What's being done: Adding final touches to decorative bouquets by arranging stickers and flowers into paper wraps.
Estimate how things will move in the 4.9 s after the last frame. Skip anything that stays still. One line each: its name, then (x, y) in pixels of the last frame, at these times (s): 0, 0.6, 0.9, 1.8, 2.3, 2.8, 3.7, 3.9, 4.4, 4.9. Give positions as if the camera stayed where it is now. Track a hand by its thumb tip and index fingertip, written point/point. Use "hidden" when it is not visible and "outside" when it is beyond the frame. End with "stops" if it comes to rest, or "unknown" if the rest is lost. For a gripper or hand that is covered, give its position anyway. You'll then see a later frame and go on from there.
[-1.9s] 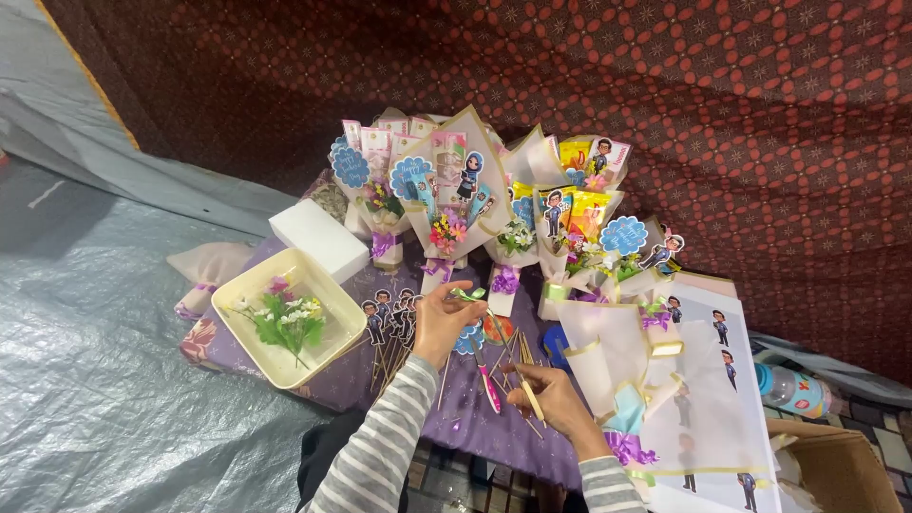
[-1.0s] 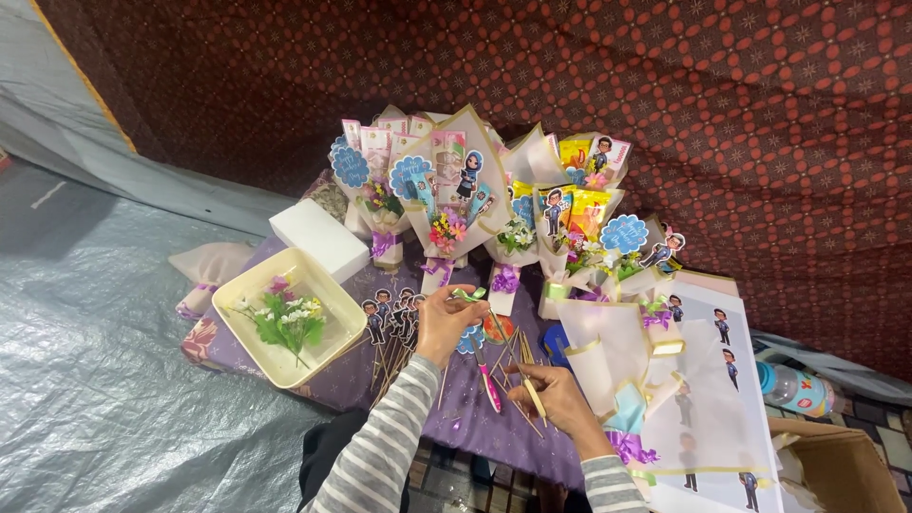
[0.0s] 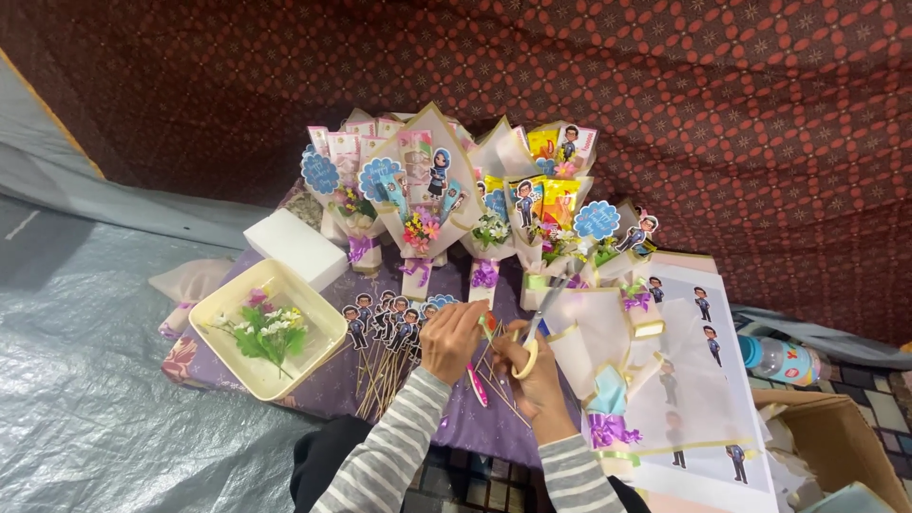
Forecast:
light green ribbon bow: (486, 326) (481, 307) (482, 306) (477, 302) (482, 303) (481, 311) (477, 303) (471, 299) (431, 282) (427, 281)
cream-handled scissors: (534, 331) (529, 327) (532, 327) (510, 335) (537, 318) (538, 317) (535, 318) (529, 321) (484, 350) (484, 352)
left hand: (478, 315)/(488, 306) (499, 328)/(496, 321) (490, 319)/(488, 322) (488, 313)/(486, 310) (493, 317)/(489, 313) (496, 324)/(492, 325) (495, 321)/(492, 322) (490, 315)/(489, 316) (450, 294)/(452, 298) (449, 292)/(451, 295)
right hand: (494, 342)/(508, 327) (499, 332)/(514, 313) (498, 329)/(515, 311) (492, 325)/(506, 313) (498, 329)/(518, 309) (501, 332)/(515, 313) (498, 331)/(517, 312) (493, 332)/(509, 315) (468, 373)/(466, 356) (467, 375)/(466, 356)

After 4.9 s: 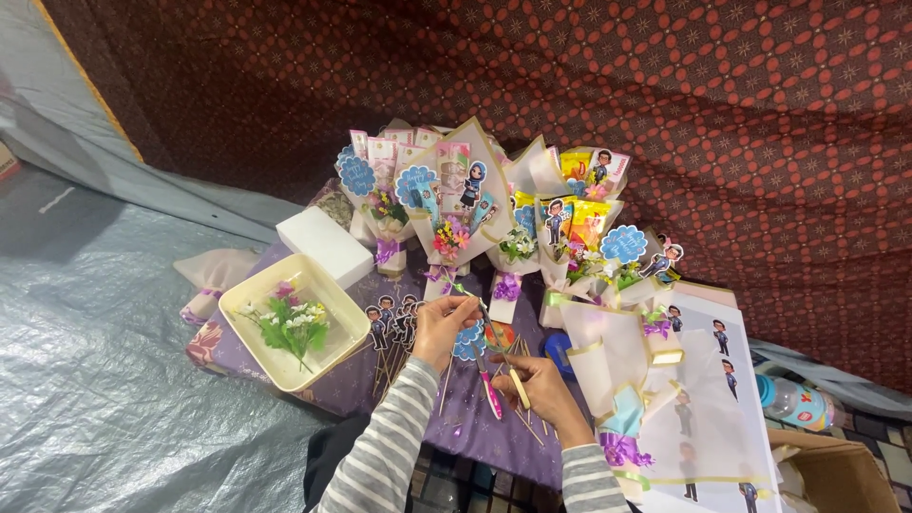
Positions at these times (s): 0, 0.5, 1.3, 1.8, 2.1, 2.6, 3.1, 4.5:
light green ribbon bow: (456, 288) (457, 288) (489, 307) (525, 330) (536, 345) (553, 355) (543, 353) (478, 312)
cream-handled scissors: (507, 362) (510, 364) (498, 378) (515, 381) (521, 386) stops
pink craft cutter: (490, 395) (490, 395) (490, 395) (490, 395) (490, 395) (490, 395) (490, 395) (542, 363)
left hand: (477, 300)/(477, 303) (475, 301)/(477, 307) (504, 328)/(500, 328) (515, 351)/(519, 359) (523, 365)/(523, 376) (545, 374)/(544, 368) (544, 369)/(544, 345) (492, 318)/(487, 305)
right hand: (489, 383)/(488, 365) (490, 383)/(489, 366) (503, 388)/(511, 395) (517, 380)/(511, 387) (577, 329)/(543, 320) (545, 354)/(550, 350) (535, 360)/(545, 341) (538, 336)/(517, 332)

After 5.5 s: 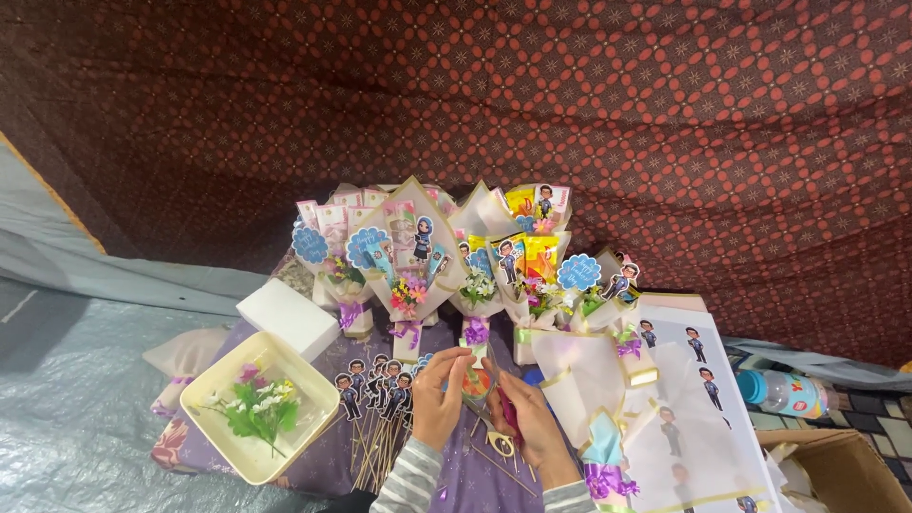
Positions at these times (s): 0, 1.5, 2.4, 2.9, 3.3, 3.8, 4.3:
light green ribbon bow: (477, 356) (468, 367) (468, 367) (454, 363) (470, 365) (472, 373) (461, 368)
pink craft cutter: (509, 412) (490, 404) (495, 400) hidden hidden hidden (522, 386)
left hand: (462, 360)/(477, 359) (471, 369)/(467, 361) (466, 364)/(461, 362) (450, 357)/(447, 349) (465, 364)/(457, 360) (474, 369)/(465, 366) (467, 364)/(456, 363)
right hand: (498, 375)/(480, 358) (483, 383)/(474, 360) (509, 366)/(490, 350) (471, 391)/(480, 351) (475, 381)/(465, 360) (488, 375)/(486, 353) (517, 367)/(523, 334)

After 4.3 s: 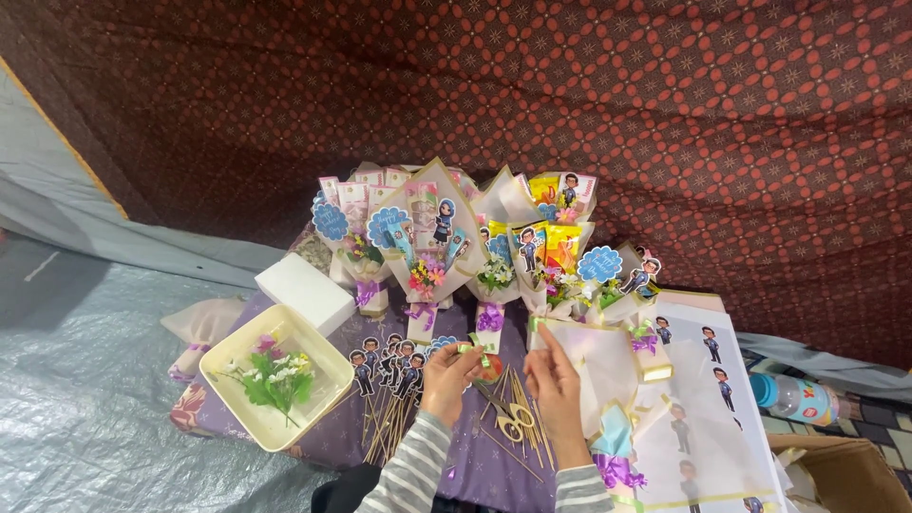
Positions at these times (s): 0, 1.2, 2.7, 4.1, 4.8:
light green ribbon bow: (475, 353) (557, 407) (592, 438) (468, 364) (420, 367)
pink craft cutter: (539, 375) (508, 432) stops
empty gold-edged paper bouquet wrap: (606, 399) (606, 399) (591, 378) (460, 294) (408, 297)
left hand: (481, 350)/(470, 348) (542, 416)/(536, 382) (596, 436)/(584, 422) (473, 363)/(460, 347) (429, 369)/(414, 349)
right hand: (533, 356)/(540, 324) (566, 405)/(567, 406) (605, 434)/(614, 442) (541, 366)/(549, 363) (590, 375)/(594, 369)

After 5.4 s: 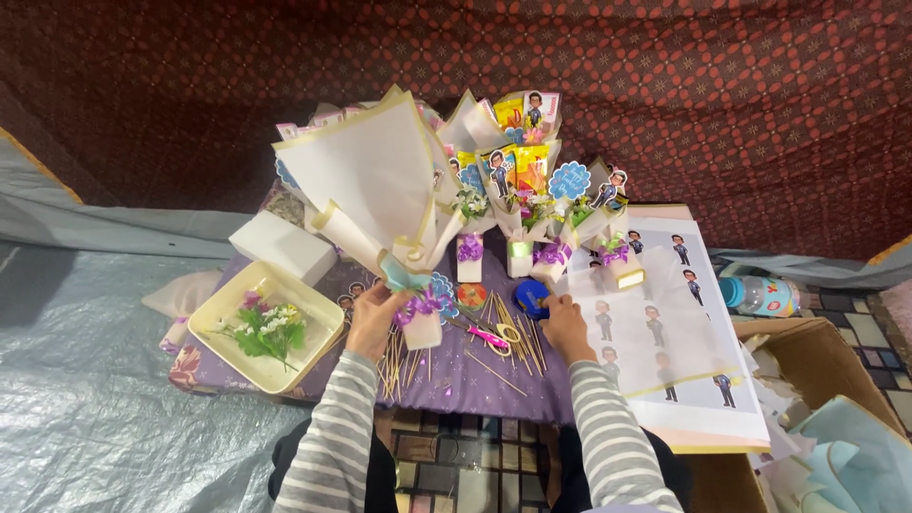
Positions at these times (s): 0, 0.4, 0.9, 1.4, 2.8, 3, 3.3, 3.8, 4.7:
light green ribbon bow: (412, 292) (441, 304) (450, 324) (456, 333) (459, 301) (458, 296) (455, 295) (461, 297) (466, 299)
empty gold-edged paper bouquet wrap: (393, 228) (427, 233) (454, 250) (471, 262) (443, 237) (438, 235) (442, 235) (447, 236) (454, 238)
blue tape dispenser: (532, 298) (487, 284) (491, 312) (492, 328) (492, 305) (488, 321) stops
left hand: (421, 296)/(409, 278) (438, 304)/(438, 291) (452, 316)/(456, 299) (458, 332)/(461, 312) (460, 303)/(457, 291) (463, 301)/(452, 286) (459, 298)/(444, 285) (469, 297)/(453, 286) (471, 303)/(456, 287)
right hand: (542, 322)/(546, 306) (521, 311)/(515, 289) (508, 303)/(498, 305) (499, 315)/(496, 297) (495, 304)/(516, 284) (496, 311)/(521, 292) (518, 297)/(528, 295) (466, 305)/(467, 289) (470, 298)/(491, 284)

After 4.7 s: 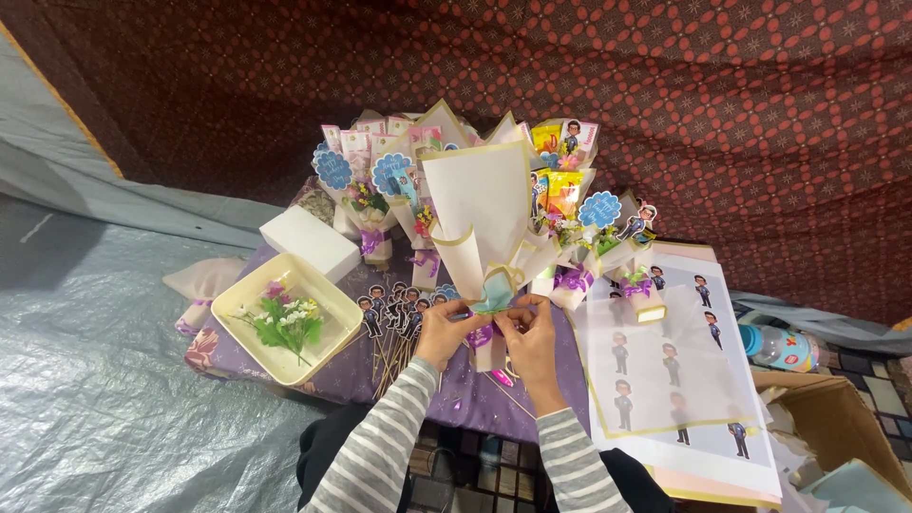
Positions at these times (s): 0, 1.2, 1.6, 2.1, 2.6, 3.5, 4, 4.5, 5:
light green ribbon bow: (492, 315) (495, 314) (498, 318) (493, 316) (488, 315) (489, 307) (468, 294) (452, 288) (452, 284)
pink craft cutter: (500, 376) (500, 376) (500, 376) (500, 376) (500, 376) (500, 376) (500, 376) (500, 376) (485, 362)
empty gold-edged paper bouquet wrap: (486, 254) (491, 254) (501, 256) (489, 255) (477, 251) (445, 249) (422, 244) (396, 241) (397, 239)
left hand: (496, 319)/(482, 302) (507, 317)/(491, 309) (502, 326)/(479, 297) (496, 322)/(474, 295) (494, 319)/(468, 292) (496, 312)/(475, 290) (483, 302)/(456, 279) (464, 292)/(442, 278) (458, 289)/(441, 276)
right hand: (495, 315)/(518, 303) (498, 315)/(538, 297) (494, 314)/(545, 288) (503, 315)/(543, 283) (520, 305)/(549, 280) (502, 317)/(518, 290) (535, 304)/(539, 299) (492, 371)/(488, 356) (482, 368)/(484, 356)

